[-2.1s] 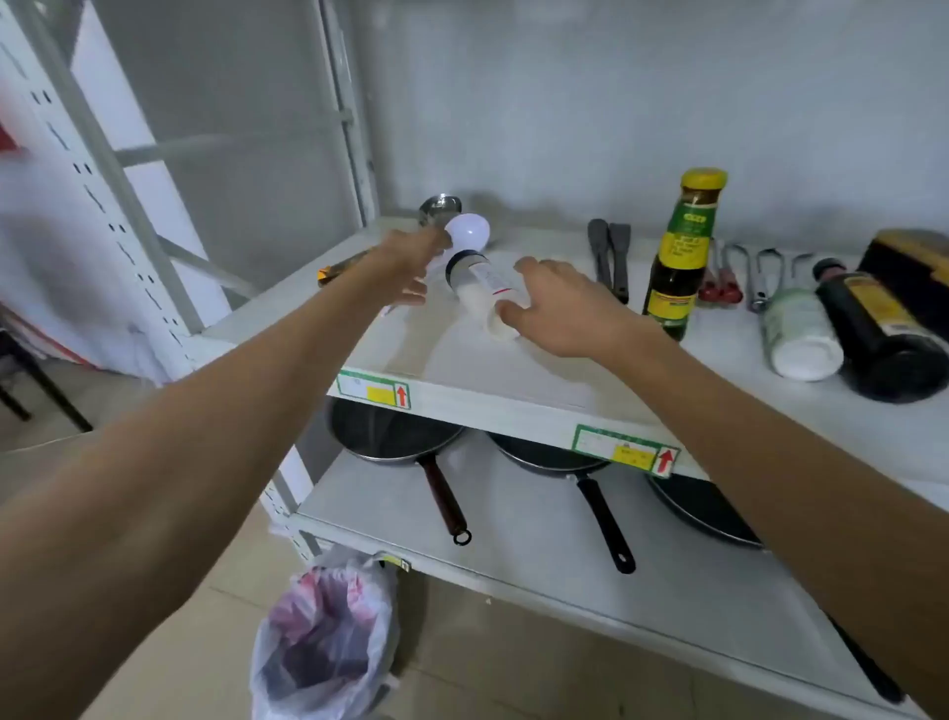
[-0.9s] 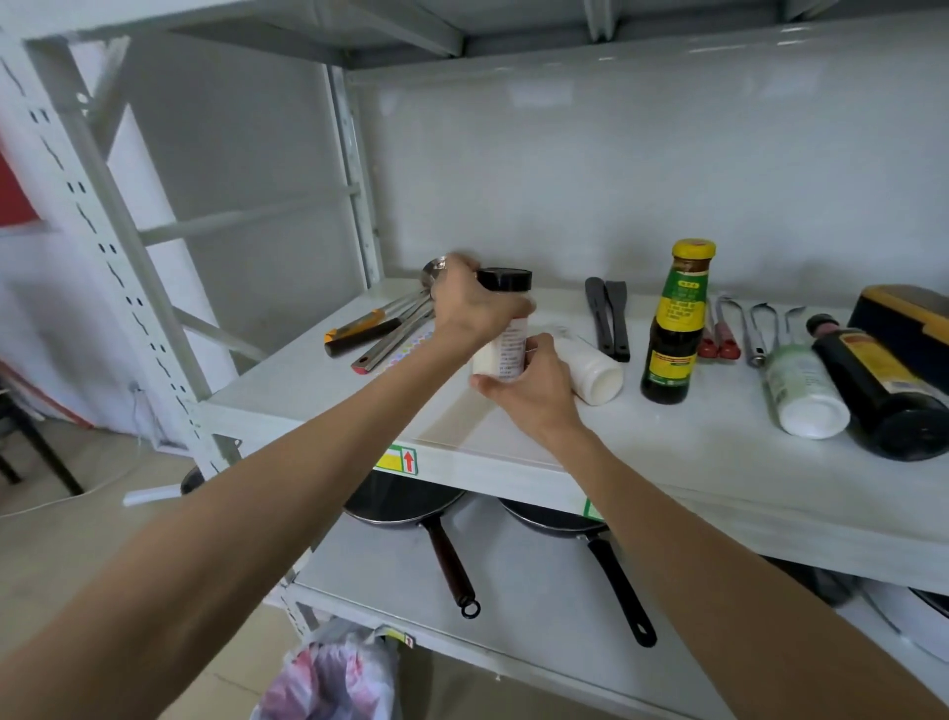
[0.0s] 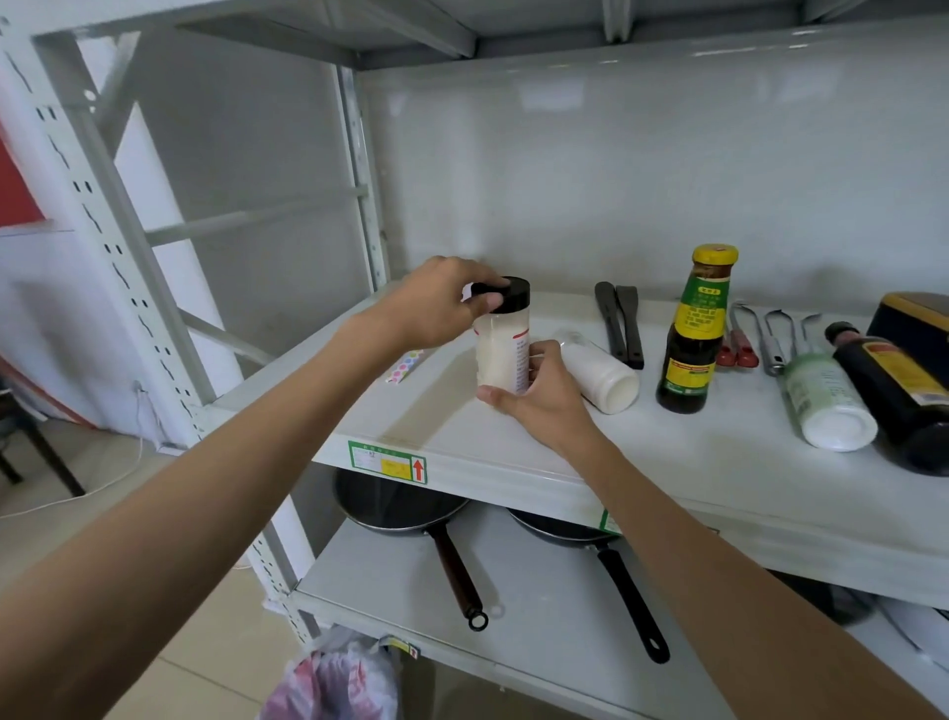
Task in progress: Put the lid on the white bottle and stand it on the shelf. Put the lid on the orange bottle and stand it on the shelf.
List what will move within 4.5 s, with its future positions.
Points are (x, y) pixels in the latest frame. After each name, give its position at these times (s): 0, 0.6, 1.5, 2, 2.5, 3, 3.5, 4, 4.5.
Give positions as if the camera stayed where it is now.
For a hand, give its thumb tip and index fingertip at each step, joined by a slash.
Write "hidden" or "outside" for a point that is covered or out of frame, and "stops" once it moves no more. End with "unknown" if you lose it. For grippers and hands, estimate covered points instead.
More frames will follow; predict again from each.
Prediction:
white seasoning jar with black lid and red label: (503, 338) (485, 350) (491, 348) stops
white jar with orange label: (598, 374) (598, 374) (598, 374) (598, 374) (598, 374) (598, 374) (592, 376) (597, 354) (603, 376)
left hand: (493, 294)/(503, 279) (516, 297)/(481, 293) (514, 307)/(483, 299) (532, 302)/(479, 295) (531, 303)/(482, 295) (520, 229)/(489, 238) (641, 388)/(570, 377) (634, 384)/(579, 372) (608, 418)/(561, 376)
right hand: (477, 391)/(520, 356) (477, 399)/(500, 362) (471, 388)/(494, 362) (493, 386)/(498, 358) (497, 387)/(499, 358) (604, 332)/(580, 326) (550, 356)/(577, 350) (557, 335)/(582, 314) (581, 348)/(611, 328)

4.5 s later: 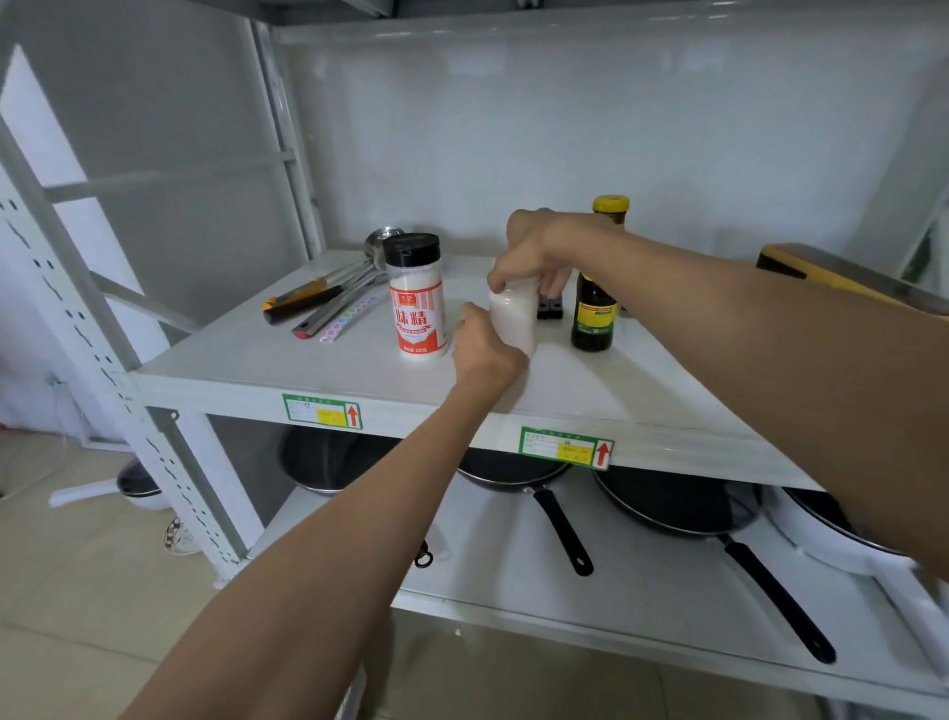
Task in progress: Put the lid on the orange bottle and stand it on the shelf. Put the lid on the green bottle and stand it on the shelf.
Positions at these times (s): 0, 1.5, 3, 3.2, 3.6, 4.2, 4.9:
sauce bottle with yellow cap and green-yellow label: (599, 290) (599, 290) (612, 273) (615, 272) (616, 279) (613, 281) (606, 279)
left hand: (525, 357)/(484, 324) (515, 346)/(500, 308) (621, 343)/(600, 325) (623, 334)/(599, 319) (607, 342)/(594, 317) (609, 340)/(595, 312) (606, 348)/(570, 314)
right hand: (494, 291)/(521, 273) (486, 277)/(516, 236) (582, 214)/(618, 185) (595, 211)/(628, 187) (623, 218)/(618, 195) (605, 220)/(615, 170) (690, 238)/(722, 240)

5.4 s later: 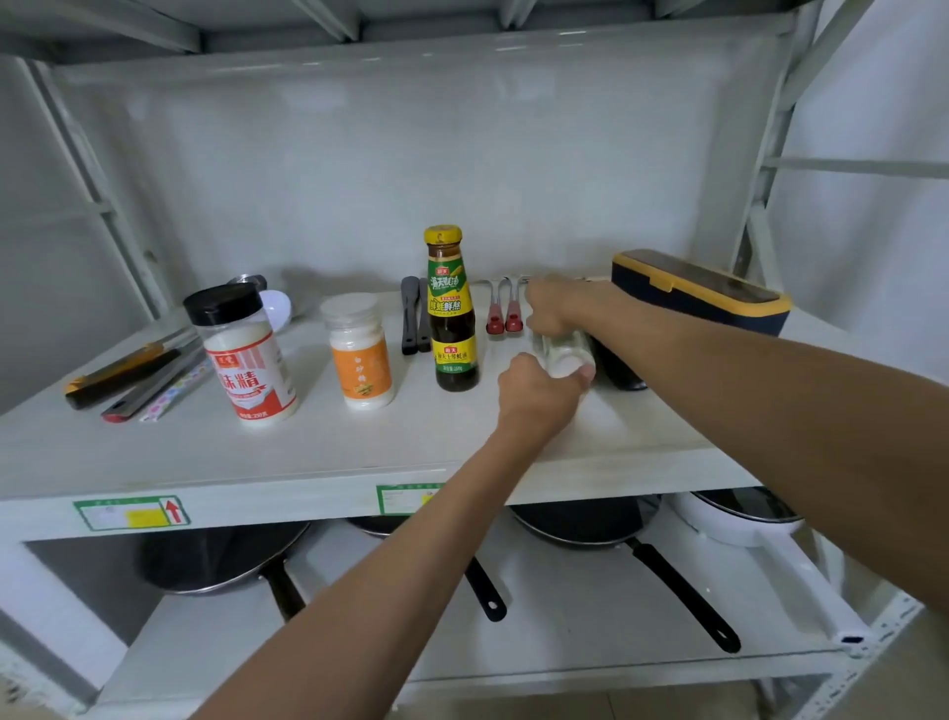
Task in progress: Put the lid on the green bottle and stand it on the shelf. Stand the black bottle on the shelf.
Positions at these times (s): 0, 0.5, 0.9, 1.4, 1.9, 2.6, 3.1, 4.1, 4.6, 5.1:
green and white salt shaker: (566, 353) (561, 331) (559, 332) (561, 343) (562, 337) (550, 339) stops
tall black soy sauce bottle: (620, 368) (620, 368) (620, 368) (620, 368) (620, 368) (620, 368) (620, 368) (620, 368) (637, 333) (636, 326)
left hand: (586, 361)/(537, 363) (584, 354)/(553, 356) (587, 373)/(540, 357) (577, 390)/(535, 367) (604, 374)/(542, 365) (596, 375)/(547, 362) (569, 381)/(532, 365) (566, 392)/(506, 345) (668, 358)/(613, 372) (663, 334)/(632, 350)
right hand: (534, 316)/(546, 321) (539, 279)/(546, 279) (542, 308)/(534, 279) (552, 324)/(544, 277) (546, 325)/(529, 285) (516, 319)/(544, 274) (537, 325)/(539, 291) (559, 251)/(587, 257) (598, 300)/(618, 291) (588, 318)/(603, 310)

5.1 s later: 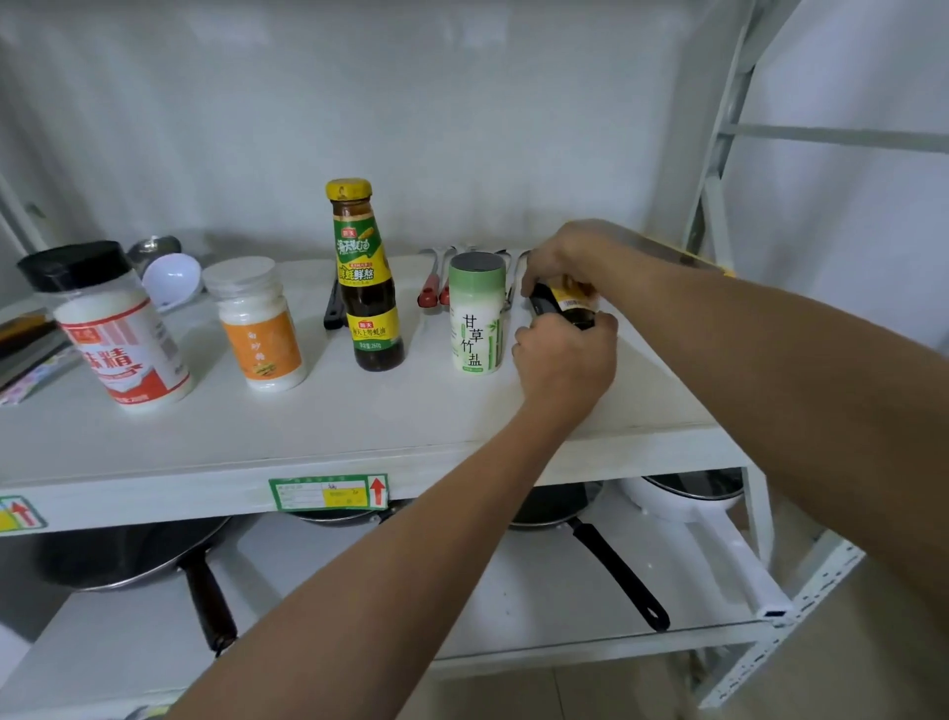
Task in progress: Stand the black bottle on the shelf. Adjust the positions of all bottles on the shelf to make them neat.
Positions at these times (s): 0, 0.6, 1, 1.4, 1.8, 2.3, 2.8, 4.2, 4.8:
green and white salt shaker: (476, 313) (476, 313) (476, 313) (476, 313) (476, 313) (476, 313) (476, 313) (475, 298) (499, 306)
tall black soy sauce bottle: (565, 301) (571, 251) (578, 238) (585, 243) (587, 243) (591, 250) (591, 247) (602, 248) (628, 239)
left hand: (598, 311)/(568, 327) (616, 338)/(570, 329) (599, 359)/(565, 343) (603, 368)/(572, 341) (616, 361)/(546, 310) (577, 358)/(551, 305) (579, 346)/(544, 308) (516, 354)/(487, 324) (504, 347)/(477, 342)
right hand: (523, 292)/(542, 283) (523, 241)/(563, 201) (538, 237)/(577, 189) (534, 255)/(590, 195) (565, 225)/(567, 205) (557, 226)/(603, 193) (597, 206)/(603, 183) (558, 351)/(615, 310) (604, 340)/(633, 305)

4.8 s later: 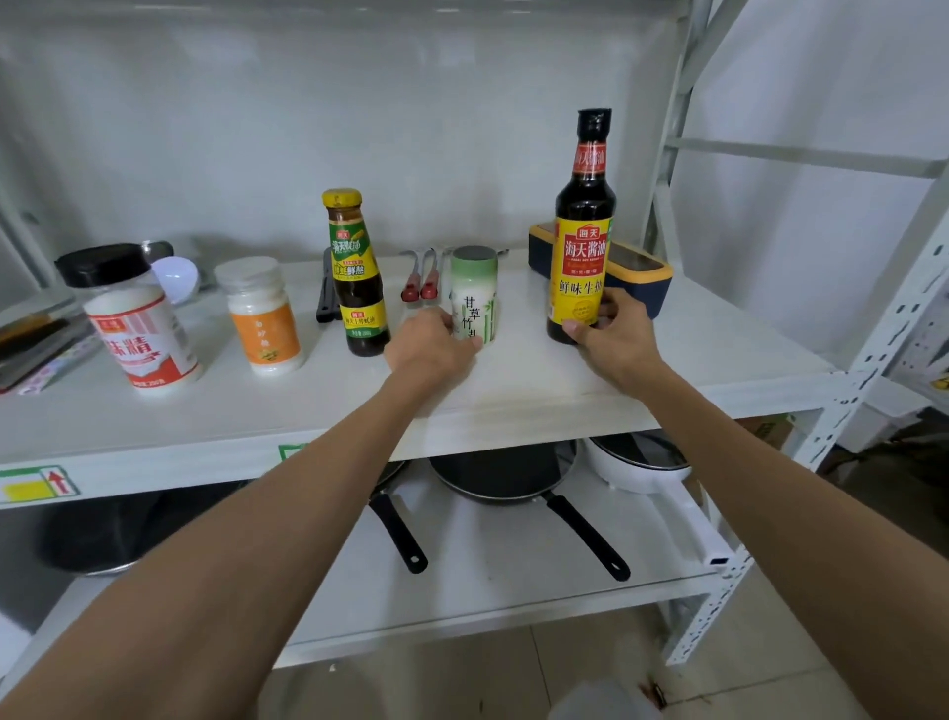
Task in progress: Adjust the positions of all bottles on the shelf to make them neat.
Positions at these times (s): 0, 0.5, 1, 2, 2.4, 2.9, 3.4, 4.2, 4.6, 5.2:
white seasoning jar with black lid and red label: (132, 321) (132, 321) (132, 321) (132, 321) (132, 321) (132, 321) (132, 321) (131, 316) (119, 328) (86, 344)
white jar with orange label: (261, 318) (261, 318) (261, 318) (261, 318) (261, 318) (261, 318) (245, 336) stops
sauce bottle with yellow cap and green-yellow label: (356, 275) (356, 275) (356, 275) (357, 272) (357, 277) (360, 275) (367, 291) stops
green and white salt shaker: (474, 297) (491, 293) (491, 292) (491, 292) (491, 292) (491, 292) (491, 292) (487, 291) (488, 296) (498, 317)
left hand: (479, 332)/(457, 329) (498, 329)/(469, 331) (493, 327)/(468, 330) (369, 326)/(377, 317) (295, 348)/(226, 322) (300, 348)/(270, 339) (288, 378)/(258, 365) (188, 365)/(150, 345) (171, 377)/(141, 352) (145, 396)/(115, 368)
right hand: (564, 324)/(589, 294) (567, 319)/(598, 292) (561, 329)/(597, 300) (498, 345)/(499, 320) (368, 353)/(409, 312) (345, 351)/(367, 324) (349, 372)/(378, 338) (465, 332)/(497, 297) (475, 336)/(504, 303) (483, 361)/(517, 322)

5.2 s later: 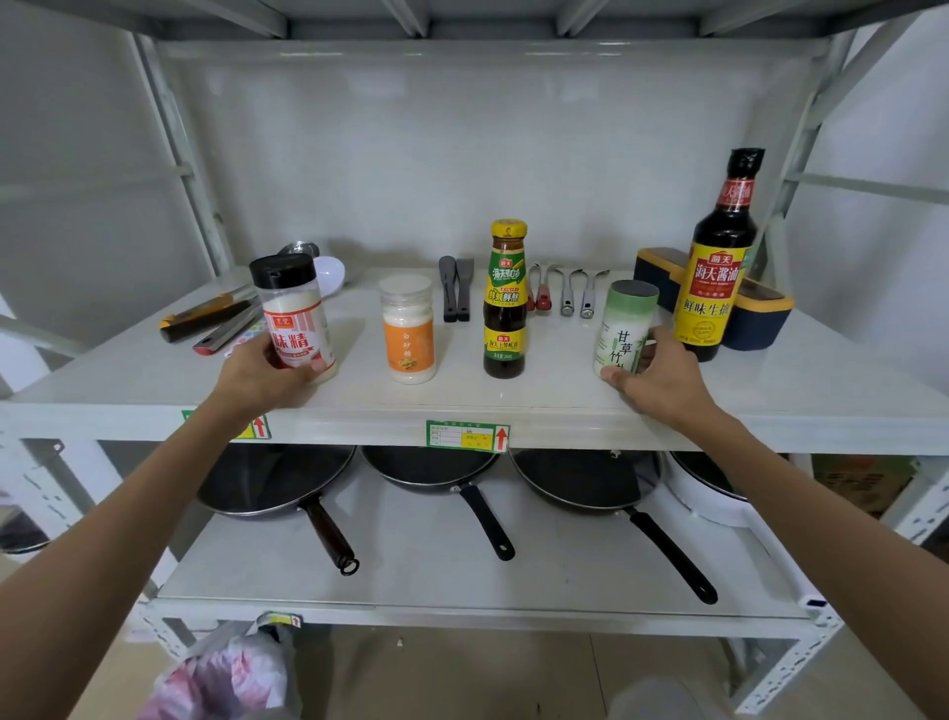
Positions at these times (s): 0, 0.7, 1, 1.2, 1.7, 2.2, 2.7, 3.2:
tall black soy sauce bottle: (718, 263) (718, 263) (731, 269) (721, 263) (743, 276) (775, 284) (765, 282) (763, 282)
left hand: (330, 365)/(305, 341) (532, 400)/(489, 345) (528, 352)/(498, 332) (524, 357)/(497, 335) (519, 363)/(499, 335) (519, 363)/(501, 334) (504, 372)/(485, 343) (423, 361)/(388, 357)
right hand: (604, 368)/(636, 336) (694, 342)/(750, 310) (686, 347)/(723, 321) (677, 345)/(715, 319) (697, 364)/(736, 339) (721, 377)/(763, 348) (714, 376)/(754, 349) (711, 376)/(745, 356)

